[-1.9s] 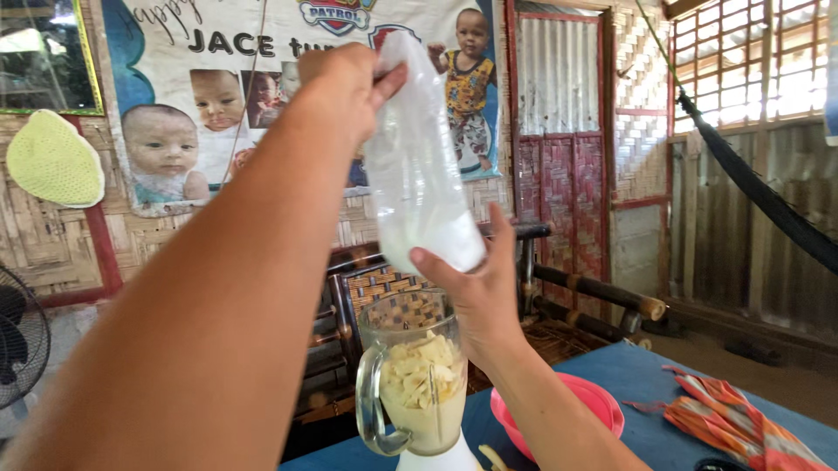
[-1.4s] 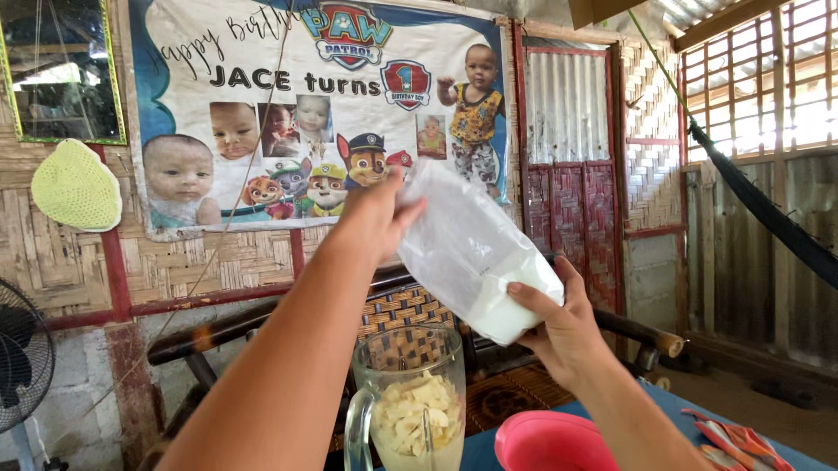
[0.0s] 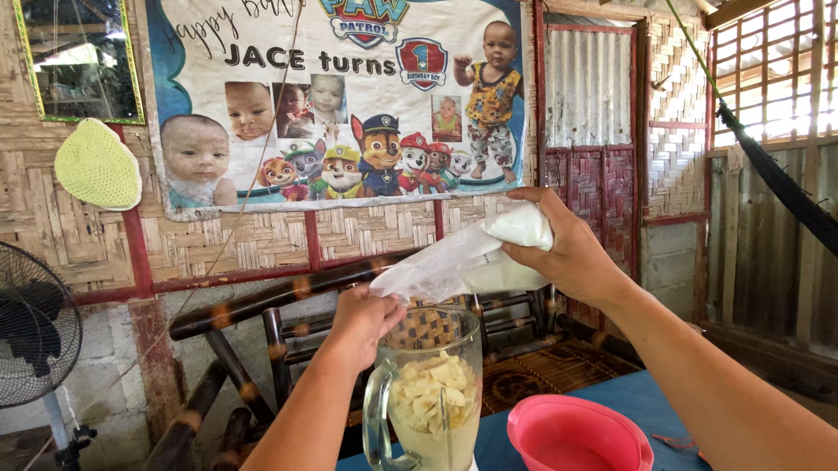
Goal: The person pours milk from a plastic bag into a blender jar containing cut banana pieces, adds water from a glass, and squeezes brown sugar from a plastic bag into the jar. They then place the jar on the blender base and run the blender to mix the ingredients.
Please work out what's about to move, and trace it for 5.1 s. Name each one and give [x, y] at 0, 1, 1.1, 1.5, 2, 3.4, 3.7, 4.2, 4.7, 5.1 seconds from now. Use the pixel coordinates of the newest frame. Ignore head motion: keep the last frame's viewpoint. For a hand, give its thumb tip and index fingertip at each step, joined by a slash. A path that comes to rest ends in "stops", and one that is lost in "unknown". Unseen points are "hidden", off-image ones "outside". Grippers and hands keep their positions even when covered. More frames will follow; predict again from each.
larger clear plastic bag of white powder: [471, 259] [464, 271] [466, 272] [461, 300] [487, 311] [498, 315] [501, 311] [483, 307] [490, 313] [496, 313]
left hand: [395, 299]/[390, 290] [418, 316]/[403, 299] [419, 311]/[400, 297] [410, 322]/[409, 329] [422, 329]/[419, 335] [419, 352]/[413, 346] [418, 345]/[408, 328] [411, 358]/[399, 331] [402, 378]/[403, 327] [422, 357]/[419, 342]
right hand: [504, 249]/[511, 198] [488, 256]/[487, 211] [491, 256]/[488, 205] [484, 269]/[503, 209] [522, 320]/[523, 284] [531, 300]/[528, 271] [537, 302]/[537, 271] [528, 296]/[520, 263] [539, 302]/[532, 274] [540, 295]/[531, 270]

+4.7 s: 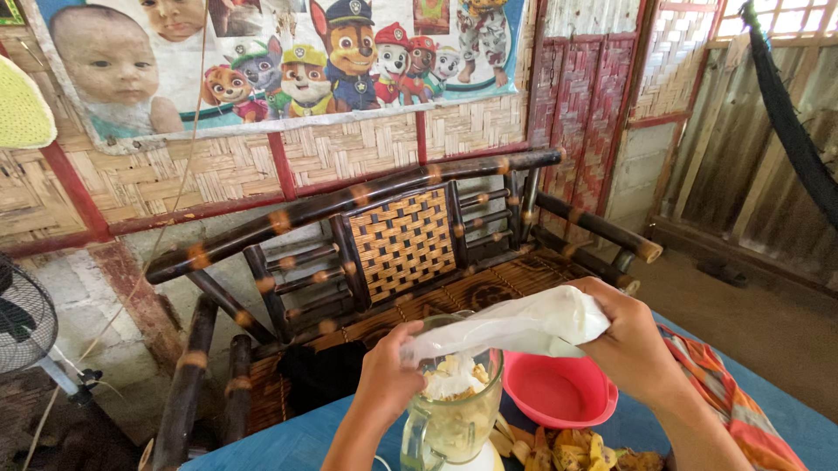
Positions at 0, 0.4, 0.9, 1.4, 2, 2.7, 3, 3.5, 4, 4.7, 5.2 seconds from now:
larger clear plastic bag of white powder: [511, 326] [518, 331] [514, 333] [513, 337] [505, 331] [506, 325] [504, 325] [508, 329] [514, 329] [530, 323] [520, 341]
left hand: [426, 379]/[419, 323] [445, 364]/[438, 342] [439, 375]/[423, 328] [430, 365]/[420, 337] [433, 352]/[419, 318] [430, 345]/[414, 313] [428, 348]/[413, 317] [429, 350]/[414, 321] [430, 348]/[410, 313] [450, 313]/[443, 299] [464, 263]/[466, 265]
right hand: [564, 328]/[557, 295] [567, 326]/[560, 298] [570, 330]/[559, 301] [566, 339]/[555, 310] [558, 328]/[552, 297] [556, 327]/[548, 293] [557, 332]/[549, 296] [552, 332]/[550, 296] [572, 335]/[564, 301] [580, 355]/[578, 339] [567, 395]/[548, 385]

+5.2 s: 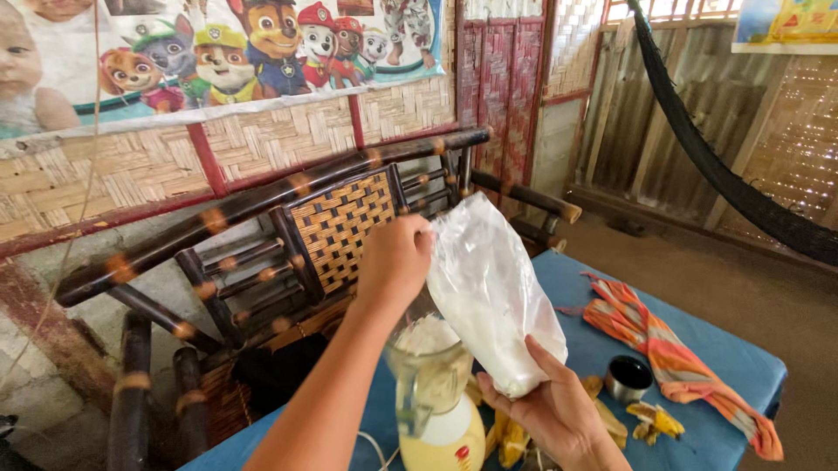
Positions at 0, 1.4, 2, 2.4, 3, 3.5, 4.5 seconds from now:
larger clear plastic bag of white powder: [494, 294] [337, 467] outside outside outside outside hidden
smaller narrow plastic bag of white powder: hidden outside outside outside [288, 468] [477, 405] [633, 325]
left hand: [429, 233]/[430, 236] [321, 465]/[326, 467] outside outside [353, 402]/[351, 375] [475, 350]/[473, 340] [596, 321]/[586, 333]
right hand: [532, 342]/[513, 338] [351, 459]/[367, 451] outside outside [360, 424]/[357, 383] [494, 360]/[500, 337] [605, 326]/[611, 310]

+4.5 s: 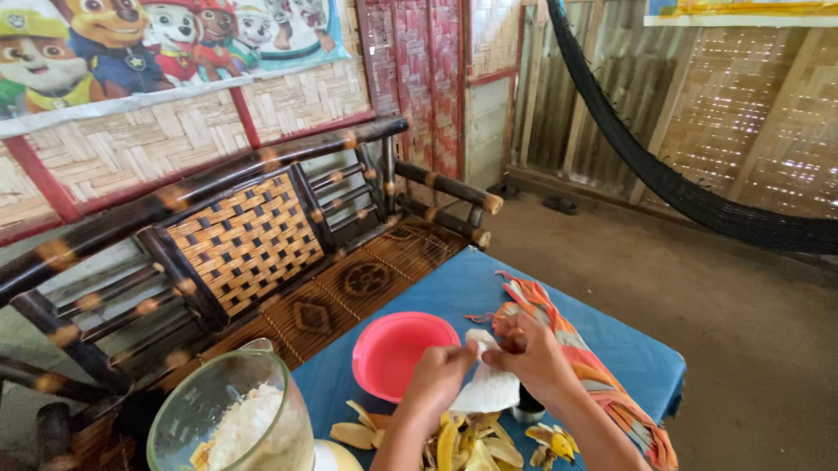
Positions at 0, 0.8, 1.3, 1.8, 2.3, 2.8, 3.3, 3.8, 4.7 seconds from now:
smaller narrow plastic bag of white powder: [486, 381] [503, 368] [476, 316] [456, 284] [477, 288] [438, 279] [226, 324] [168, 343] [91, 357]
left hand: [478, 350]/[472, 361] [487, 315]/[486, 310] [479, 313]/[477, 308] [439, 282]/[446, 278] [416, 326]/[411, 329] [388, 286]/[386, 266] [255, 340]/[253, 339] [240, 353]/[246, 358] [259, 380]/[257, 352]
right hand: [486, 356]/[495, 335] [501, 353]/[508, 339] [481, 320]/[476, 318] [513, 324]/[503, 331] [529, 313]/[538, 296] [496, 280]/[496, 245] [365, 275]/[348, 224] [316, 273]/[310, 245] [227, 240]/[208, 226]

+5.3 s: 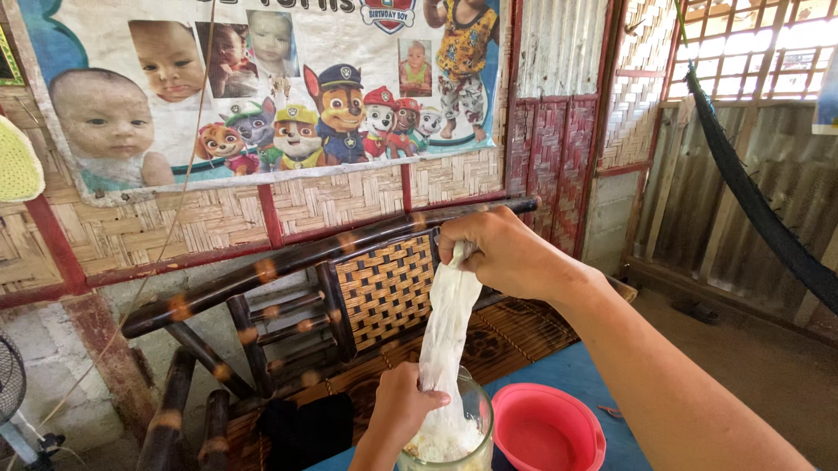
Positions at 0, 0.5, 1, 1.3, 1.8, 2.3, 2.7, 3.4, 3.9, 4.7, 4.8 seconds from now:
smaller narrow plastic bag of white powder: [445, 334] [442, 331] [438, 330] [436, 331] [442, 329] [442, 329] [445, 329] [467, 324] [500, 340] outside outside
left hand: [447, 399]/[435, 387] [439, 385]/[434, 369] [441, 393]/[434, 385] [444, 393]/[428, 391] [449, 398]/[440, 385] [438, 402]/[434, 394] [435, 404]/[429, 390] [444, 403]/[420, 393] [434, 328]/[427, 309] outside outside
right hand: [462, 267]/[449, 257] [454, 262]/[434, 259] [459, 261]/[434, 258] [457, 265]/[435, 261] [468, 260]/[435, 256] [469, 257]/[440, 248] [474, 256]/[444, 250] [518, 259]/[492, 249] [568, 355]/[567, 335] outside outside

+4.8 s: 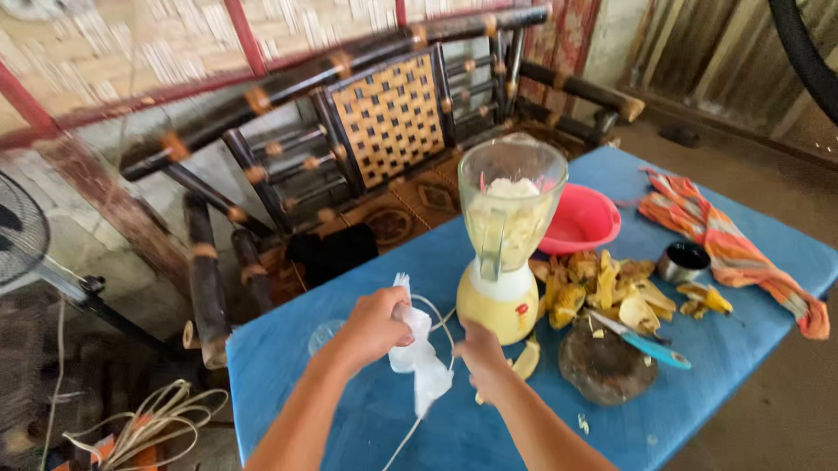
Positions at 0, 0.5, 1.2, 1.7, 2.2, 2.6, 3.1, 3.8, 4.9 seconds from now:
smaller narrow plastic bag of white powder: [427, 364] [440, 293] stops
clear glass mug: [325, 339] [325, 339] [327, 343] [279, 208] [406, 82] [457, 97] [473, 106] [489, 103] [497, 87]
left hand: [410, 335]/[408, 313] [331, 349]/[326, 326] [355, 368]/[361, 378] [320, 244]/[311, 258] [402, 113]/[377, 121] [439, 121]/[415, 127] [440, 132]/[422, 134] [432, 134]/[429, 141] [452, 126]/[447, 122]
right hand: [452, 353]/[459, 319] [389, 309]/[399, 279] [385, 306]/[388, 280] [386, 232]/[376, 187] [489, 112]/[487, 55] [522, 148]/[509, 105] [537, 160]/[522, 120] [530, 165]/[515, 127] [534, 168]/[516, 133]

